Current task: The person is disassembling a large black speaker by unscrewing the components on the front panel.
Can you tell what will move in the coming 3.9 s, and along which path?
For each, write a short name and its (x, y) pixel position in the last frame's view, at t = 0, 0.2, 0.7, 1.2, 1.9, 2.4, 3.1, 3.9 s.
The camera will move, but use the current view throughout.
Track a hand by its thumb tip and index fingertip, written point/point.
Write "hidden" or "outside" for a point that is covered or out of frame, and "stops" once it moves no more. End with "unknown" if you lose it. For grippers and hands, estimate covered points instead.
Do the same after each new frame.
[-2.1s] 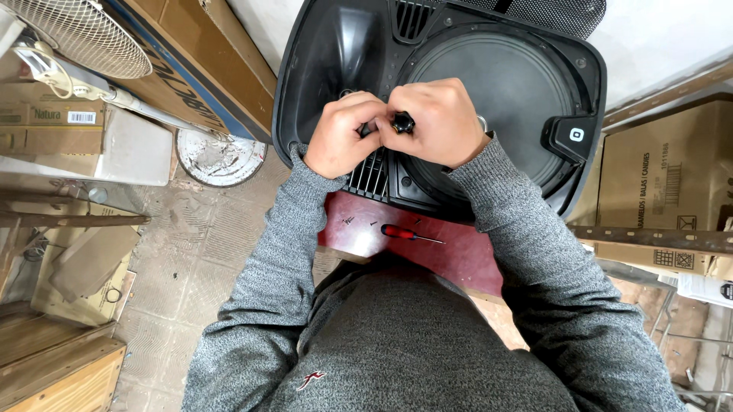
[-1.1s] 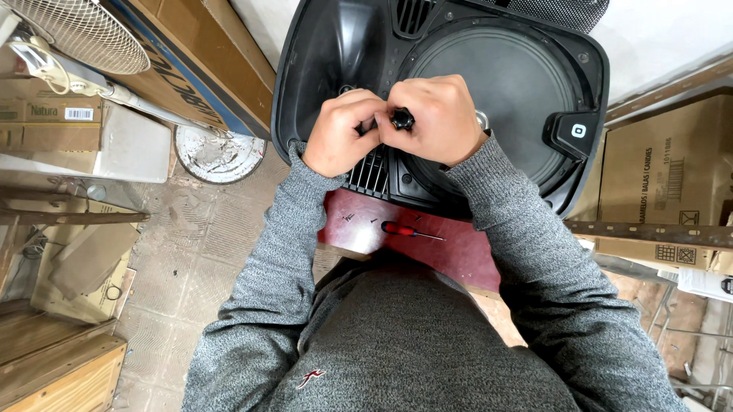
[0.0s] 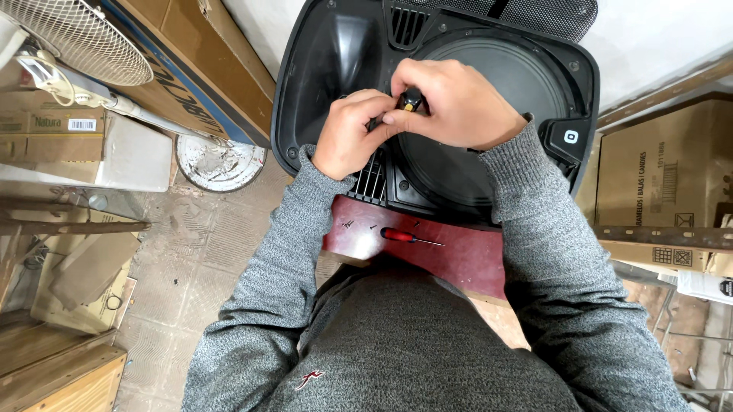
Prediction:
left hand: (402, 120)/(393, 116) (404, 119)/(393, 113) (402, 127)/(403, 107) (405, 128)/(411, 116) (413, 120)/(406, 107) (391, 121)/(389, 109) (405, 120)/(408, 105) (406, 122)/(395, 112)
right hand: (385, 120)/(401, 103) (386, 113)/(425, 96) (387, 106)/(429, 109) (414, 112)/(412, 113) (392, 117)/(422, 98) (370, 111)/(434, 108) (424, 98)/(414, 107) (422, 100)/(418, 107)

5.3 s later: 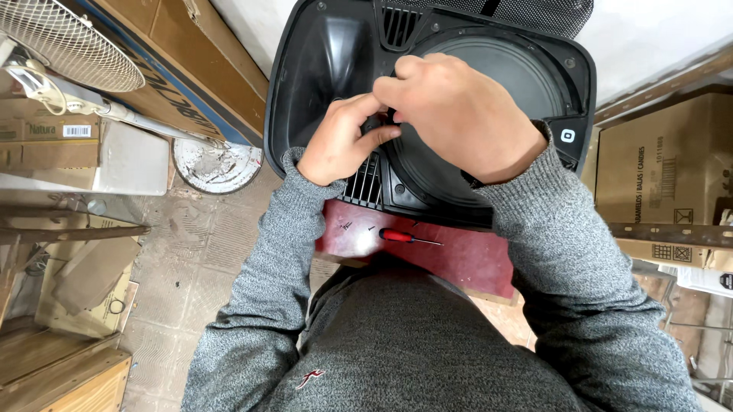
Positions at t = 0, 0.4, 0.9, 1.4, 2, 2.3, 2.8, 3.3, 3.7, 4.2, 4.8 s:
black and yellow screwdriver: (389, 116) (388, 116) (387, 117) (388, 100) (382, 107) (378, 111) (389, 111) (389, 97) (388, 97) (390, 105) (386, 106)
left hand: (401, 127)/(394, 118) (398, 124)/(400, 104) (410, 123)/(382, 116) (404, 125)/(395, 105) (387, 126)/(395, 118) (404, 123)/(390, 114) (397, 123)/(380, 115) (404, 120)/(393, 98) (388, 123)/(373, 124) (403, 126)/(382, 115) (392, 124)/(382, 122)
right hand: (410, 106)/(410, 114) (382, 101)/(426, 110) (411, 107)/(402, 111) (382, 105)/(417, 109) (370, 117)/(420, 105) (398, 102)/(407, 109) (393, 123)/(409, 110) (381, 103)/(415, 93) (372, 124)/(417, 100) (383, 110)/(416, 101) (384, 120)/(412, 102)

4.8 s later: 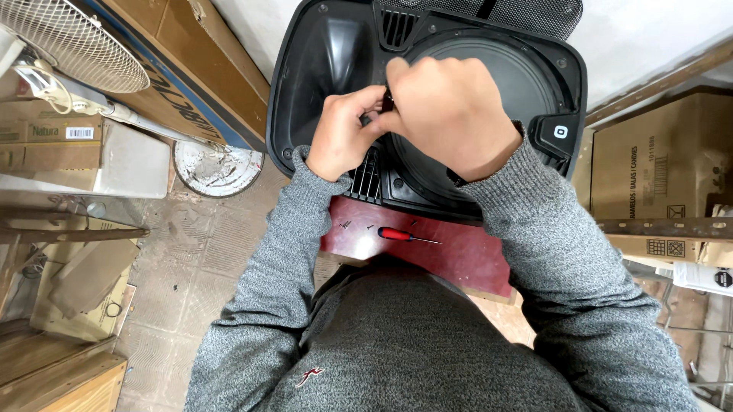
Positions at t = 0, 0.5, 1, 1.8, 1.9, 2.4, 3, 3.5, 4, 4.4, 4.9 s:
black and yellow screwdriver: (387, 103) (376, 108) (394, 96) (390, 93) (393, 89) (392, 113) (394, 95) (391, 108) (387, 111) stops
left hand: (392, 120)/(383, 118) (398, 123)/(388, 117) (391, 121)/(395, 100) (397, 119)/(397, 107) (398, 119)/(395, 112) (407, 123)/(390, 114) (392, 122)/(396, 108) (409, 126)/(383, 120) (401, 126)/(394, 129) (414, 127)/(387, 121) (403, 123)/(398, 129)
right hand: (385, 116)/(411, 99) (400, 104)/(400, 107) (386, 106)/(424, 98) (384, 104)/(417, 95) (376, 99)/(423, 93) (406, 99)/(406, 104) (376, 105)/(421, 99) (404, 109)/(408, 112) (413, 101)/(420, 107) (400, 110)/(407, 117) (413, 95)/(423, 103)

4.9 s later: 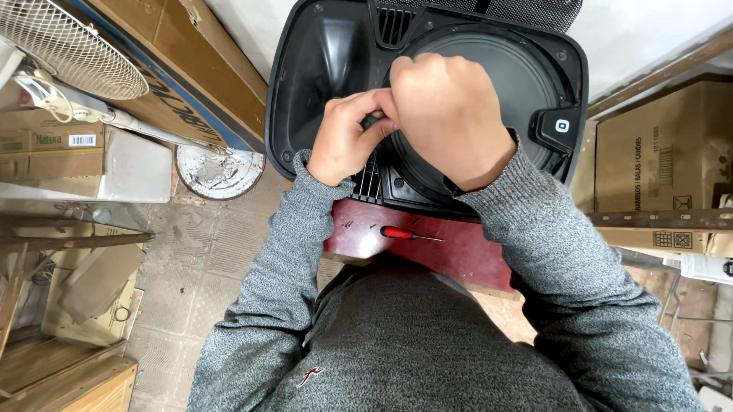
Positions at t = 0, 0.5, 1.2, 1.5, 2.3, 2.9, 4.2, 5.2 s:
left hand: (400, 120)/(395, 126) (406, 122)/(386, 112) (402, 121)/(390, 99) (400, 120)/(388, 95) (401, 122)/(378, 105) (393, 119)/(394, 97) (401, 120)/(391, 97) (399, 120)/(389, 105)
right hand: (409, 91)/(420, 99) (396, 103)/(398, 110) (393, 105)/(406, 102) (400, 109)/(404, 105) (408, 106)/(401, 105) (376, 103)/(412, 99) (405, 114)/(389, 118) (397, 112)/(387, 111)

